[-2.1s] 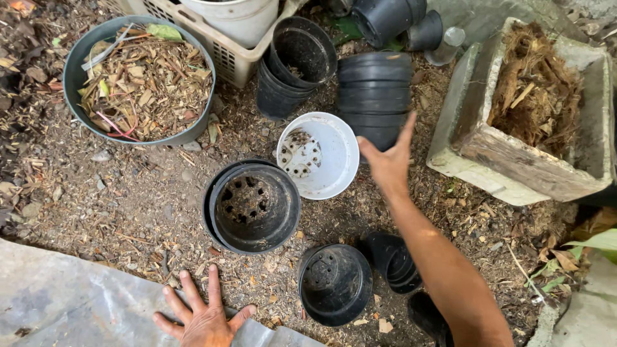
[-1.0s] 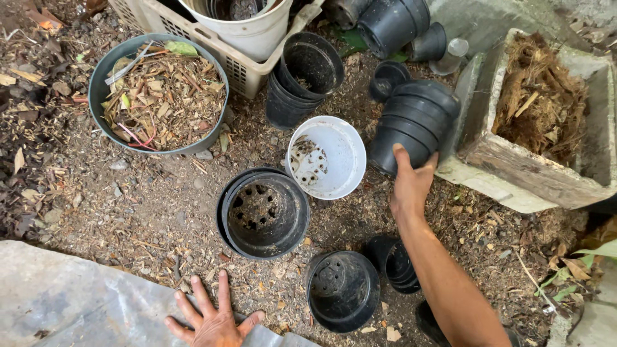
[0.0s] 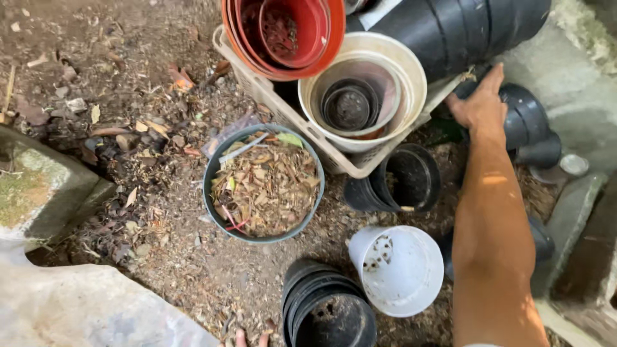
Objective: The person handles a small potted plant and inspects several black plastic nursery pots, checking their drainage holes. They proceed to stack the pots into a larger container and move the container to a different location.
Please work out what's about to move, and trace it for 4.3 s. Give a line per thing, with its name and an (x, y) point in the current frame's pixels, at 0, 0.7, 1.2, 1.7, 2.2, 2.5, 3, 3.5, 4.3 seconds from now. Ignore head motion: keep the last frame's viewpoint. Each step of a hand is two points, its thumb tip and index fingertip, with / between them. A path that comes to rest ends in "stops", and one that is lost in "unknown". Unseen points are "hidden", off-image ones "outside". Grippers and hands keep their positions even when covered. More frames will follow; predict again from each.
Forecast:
dusty grey-black nursery pot: (465, 92) (501, 168) outside outside outside outside outside outside outside
left hand: (275, 330)/(260, 313) outside/(265, 328) outside outside outside outside outside outside unknown
right hand: (448, 97)/(506, 65) (505, 197)/(509, 190) outside outside outside outside outside outside unknown

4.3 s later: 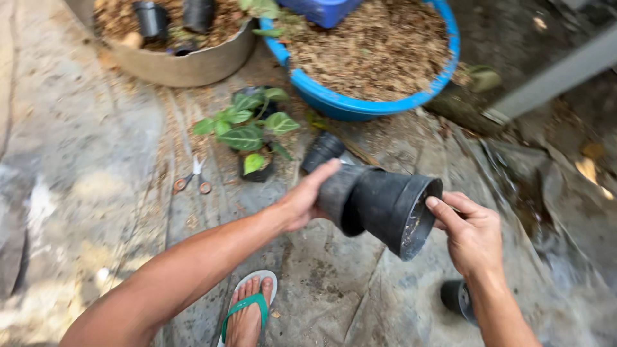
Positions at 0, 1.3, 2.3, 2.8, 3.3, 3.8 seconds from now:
dusty grey-black nursery pot: (342, 198) (32, 60) outside outside outside outside
black nursery pot with soil residue: (397, 212) (193, 113) (219, 131) stops
left hand: (333, 162)/(353, 173) outside/(44, 62) outside outside outside outside
right hand: (436, 203)/(433, 194) (169, 77)/(174, 71) outside outside outside outside

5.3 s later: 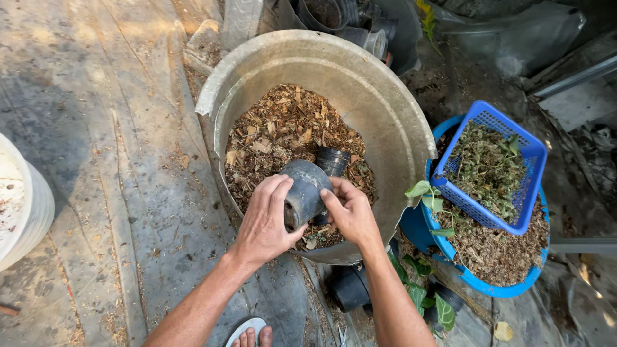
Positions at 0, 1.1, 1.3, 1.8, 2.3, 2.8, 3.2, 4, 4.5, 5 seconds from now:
dusty grey-black nursery pot: (305, 193) (297, 187) (292, 193) (286, 189) (296, 197) (300, 200) (300, 201) (301, 200) (294, 180) (290, 193)
left hand: (306, 226)/(287, 177) (301, 217)/(282, 167) (297, 222)/(275, 173) (291, 222)/(262, 168) (313, 229)/(280, 168) (317, 237)/(291, 176) (316, 239)/(293, 178) (312, 239)/(293, 180) (304, 214)/(266, 162) (295, 215)/(264, 172)
right hand: (324, 189)/(324, 187) (321, 192)/(326, 184) (311, 181)/(317, 182) (305, 172)/(303, 189) (329, 173)/(306, 179) unknown

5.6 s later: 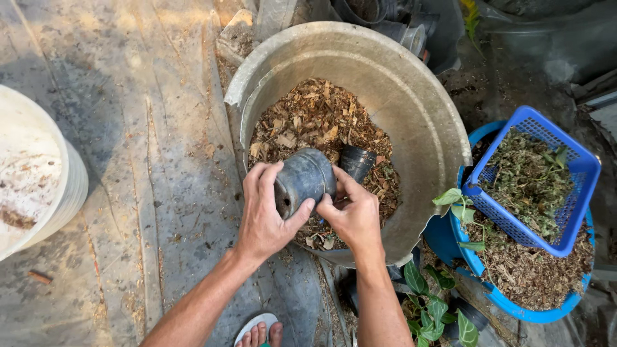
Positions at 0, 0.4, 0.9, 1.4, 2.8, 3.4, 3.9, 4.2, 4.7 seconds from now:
dusty grey-black nursery pot: (304, 183) (290, 191) (295, 192) (300, 174) (304, 152) (300, 150) (296, 146) (296, 143) (291, 143)
left hand: (311, 206)/(277, 163) (303, 209)/(271, 181) (293, 192)/(297, 193) (297, 188)/(303, 181) (298, 190)/(297, 183) (296, 190)/(296, 183) (270, 183)/(266, 167) (269, 186)/(260, 155) (250, 182)/(265, 146)
right hand: (327, 194)/(335, 170) (317, 193)/(317, 172) (308, 184)/(323, 168) (306, 187)/(309, 170) (304, 186)/(304, 179) (302, 192)/(302, 186) (287, 190)/(295, 184) (285, 172)/(301, 159) (286, 158)/(295, 144)

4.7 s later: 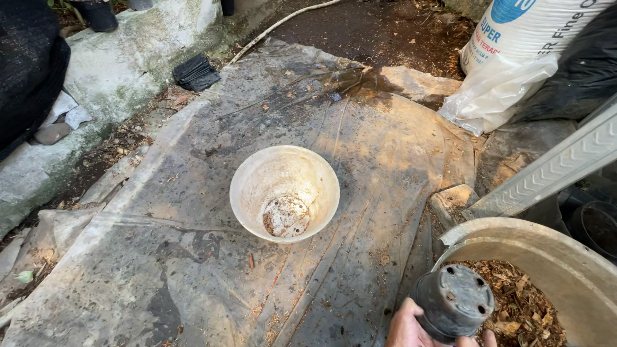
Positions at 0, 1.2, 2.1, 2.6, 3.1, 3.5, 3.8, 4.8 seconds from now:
dusty grey-black nursery pot: (451, 302) (407, 306) outside outside stops
broken dark grey tub of pots: (593, 224) (593, 224) (593, 224) (593, 224) (593, 224) (593, 224) (593, 224) outside
left hand: (439, 306)/(465, 288) (426, 305)/(441, 301) outside/(508, 321) (452, 204)/(440, 205) (472, 145)/(461, 153) (522, 115)/(512, 125) (519, 114)/(514, 120) (600, 200)/(592, 207)
right hand: (451, 310)/(465, 305) outside/(495, 344) outside (564, 272)/(552, 275) (489, 201)/(481, 206) (489, 144)/(481, 147) (551, 189)/(538, 195) (558, 245)/(558, 249)

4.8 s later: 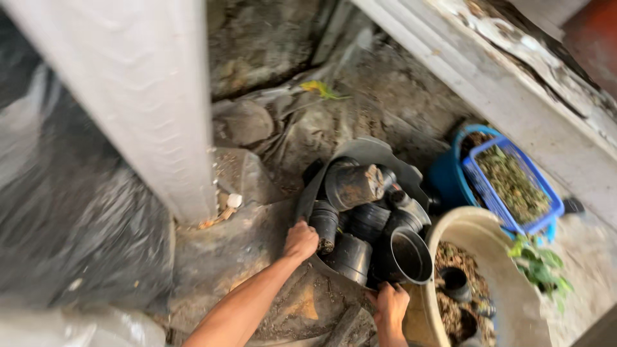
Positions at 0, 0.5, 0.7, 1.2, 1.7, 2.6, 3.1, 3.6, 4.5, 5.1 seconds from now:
broken dark grey tub of pots: (364, 217) (355, 218) (352, 208) (345, 179) (366, 181) (351, 225) (352, 226) (345, 234) (343, 223) (341, 224)
wide black nursery pot: (405, 255) (405, 255) (405, 255) (405, 255) (405, 255) (405, 255) (418, 237) (345, 128) (291, 153) hidden
mud-stained black nursery pot: (354, 185) (354, 185) (354, 185) (354, 185) (354, 185) (354, 185) (355, 187) (336, 177) (379, 160) (307, 149)
left hand: (310, 227)/(303, 224) (288, 223)/(288, 219) (291, 222)/(292, 205) (293, 195)/(291, 176) (321, 226)/(308, 213) (303, 244)/(293, 214) (341, 192)/(324, 185) (330, 185)/(324, 169) (313, 217)/(302, 201) (309, 223)/(297, 208)
right hand: (383, 283)/(380, 278) (374, 284)/(369, 281) (378, 265)/(375, 261) (385, 226)/(379, 224) (424, 199)/(424, 191) (390, 290)/(431, 275) (402, 258)/(420, 257) (343, 151)/(360, 145) (396, 167)/(402, 156) (337, 151)/(341, 144)

